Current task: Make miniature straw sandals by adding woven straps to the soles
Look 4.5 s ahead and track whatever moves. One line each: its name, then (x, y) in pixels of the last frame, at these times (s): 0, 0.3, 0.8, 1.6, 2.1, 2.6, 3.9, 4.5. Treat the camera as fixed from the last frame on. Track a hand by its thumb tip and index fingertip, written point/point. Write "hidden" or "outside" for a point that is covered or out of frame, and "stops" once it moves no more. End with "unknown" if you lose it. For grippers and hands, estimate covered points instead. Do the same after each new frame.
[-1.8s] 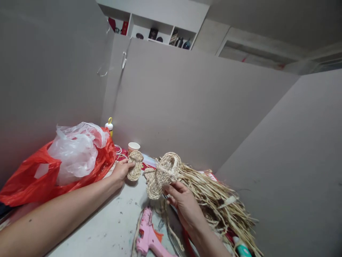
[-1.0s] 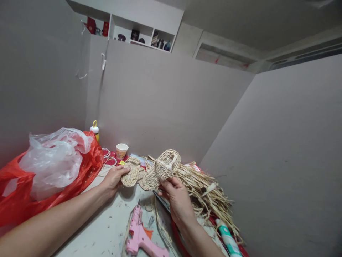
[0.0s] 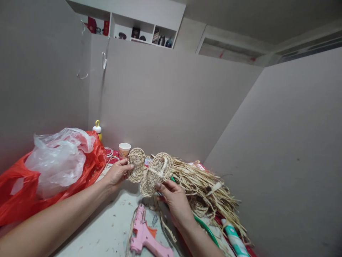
larger woven straw sandal with T-strap: (156, 174) (157, 174) (156, 175) (150, 180) (151, 178) (153, 175) (150, 176) (152, 183)
smaller woven straw sandal with cross strap: (136, 165) (136, 166) (128, 179) (121, 186) hidden hidden hidden hidden
left hand: (136, 167)/(136, 162) (136, 168)/(136, 162) (130, 176)/(128, 172) (137, 172)/(141, 165) (146, 188)/(152, 178) (150, 186)/(153, 176) (153, 189)/(153, 183) (155, 194)/(155, 183)

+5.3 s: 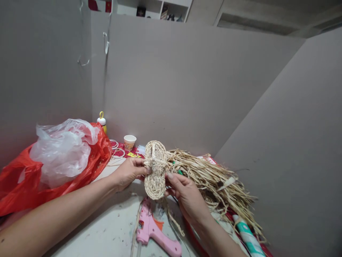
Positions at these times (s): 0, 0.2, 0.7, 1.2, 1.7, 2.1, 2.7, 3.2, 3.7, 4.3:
larger woven straw sandal with T-strap: (155, 170) (156, 172) (157, 171) (158, 174) (161, 166) (164, 163) (163, 161) (169, 161) (171, 163) (160, 169)
left hand: (152, 174)/(153, 173) (154, 175)/(154, 174) (155, 174)/(156, 173) (156, 177)/(157, 175) (156, 173)/(155, 175) (158, 178)/(152, 177) (156, 175)/(154, 176) (158, 180)/(156, 176) (159, 183)/(159, 178) (159, 176)/(157, 181)
right hand: (167, 175)/(162, 179) (165, 177)/(160, 179) (164, 177)/(158, 178) (162, 181)/(157, 183) (162, 181)/(161, 186) (165, 178)/(162, 183) (163, 181)/(162, 185) (167, 177)/(164, 176) (167, 178)/(164, 177) (165, 180)/(164, 182)

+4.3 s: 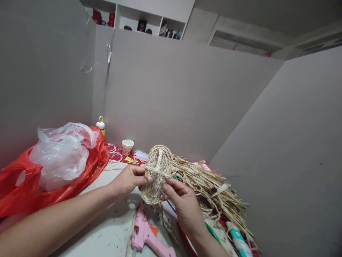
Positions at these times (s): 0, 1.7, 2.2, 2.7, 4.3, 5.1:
larger woven straw sandal with T-strap: (157, 174) (161, 173) (164, 172) (170, 168) (159, 186) (160, 177)
smaller woven straw sandal with cross strap: hidden (124, 180) (126, 181) (128, 172) (135, 172) (152, 183)
left hand: (156, 181)/(153, 185) (130, 162)/(123, 165) (129, 178)/(130, 168) (132, 167)/(130, 161) (139, 169)/(141, 162) (158, 191)/(157, 185)
right hand: (161, 184)/(161, 187) (163, 181)/(166, 185) (165, 179)/(166, 182) (170, 176)/(171, 173) (166, 183)/(169, 174) (160, 189)/(159, 192)

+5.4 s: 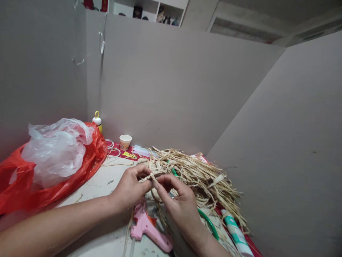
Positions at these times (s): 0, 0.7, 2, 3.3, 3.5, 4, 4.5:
smaller woven straw sandal with cross strap: (148, 177) (149, 180) (147, 176) (147, 183) (147, 183) (150, 184) (149, 184)
left hand: (154, 184)/(154, 179) (155, 182)/(156, 187) (148, 163)/(144, 159) (149, 170)/(144, 168) (149, 168)/(144, 168) (151, 171)/(147, 170) (152, 171)/(146, 171)
right hand: (157, 184)/(157, 186) (158, 182)/(158, 186) (166, 176)/(167, 174) (158, 178)/(158, 182) (158, 178)/(159, 180) (160, 177)/(161, 186) (158, 177)/(158, 186)

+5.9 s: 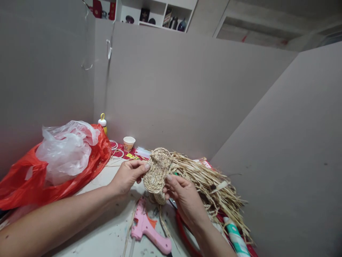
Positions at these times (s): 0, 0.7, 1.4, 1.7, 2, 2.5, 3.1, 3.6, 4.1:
larger woven straw sandal with T-strap: hidden hidden (159, 183) (160, 181) (166, 168) (164, 158) (165, 155) stops
smaller woven straw sandal with cross strap: (157, 171) (159, 172) (138, 158) (132, 173) (128, 178) stops
left hand: (152, 166)/(151, 171) (153, 167)/(151, 175) (140, 162)/(139, 166) (136, 173)/(127, 175) (137, 164)/(128, 168) (158, 178)/(153, 178) (159, 177)/(154, 178) (159, 180)/(156, 180) (156, 172)/(152, 174)
right hand: (166, 176)/(164, 186) (166, 177)/(165, 186) (164, 185)/(166, 171) (163, 182)/(169, 165) (171, 171)/(173, 164) (172, 175)/(169, 170) (163, 182)/(164, 191) (162, 184)/(160, 189) (167, 183)/(159, 190)

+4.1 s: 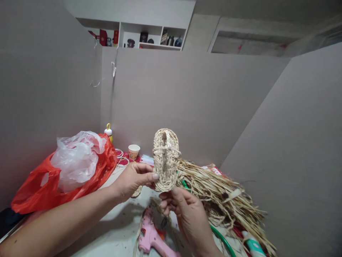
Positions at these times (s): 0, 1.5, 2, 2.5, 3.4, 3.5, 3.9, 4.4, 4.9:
larger woven straw sandal with T-strap: (166, 160) (169, 164) (148, 178) (147, 179) (151, 178) (152, 181) (159, 178) (166, 184) (166, 184)
smaller woven straw sandal with cross strap: (137, 190) (137, 190) (137, 190) (137, 190) (137, 190) (137, 190) (137, 190) (136, 183) (140, 173)
left hand: (159, 176)/(157, 179) (162, 189)/(164, 187) (135, 146)/(139, 148) (139, 152)/(137, 156) (145, 159)/(144, 160) (146, 161)/(145, 163) (143, 159)/(143, 167) (135, 183)/(133, 174) (141, 174)/(139, 168)
right hand: (172, 187)/(164, 196) (165, 187)/(163, 195) (154, 201)/(157, 213) (153, 203)/(155, 213) (159, 192)/(156, 199) (159, 192)/(158, 202) (163, 186)/(164, 193) (170, 184)/(178, 185) (170, 187)/(176, 186)

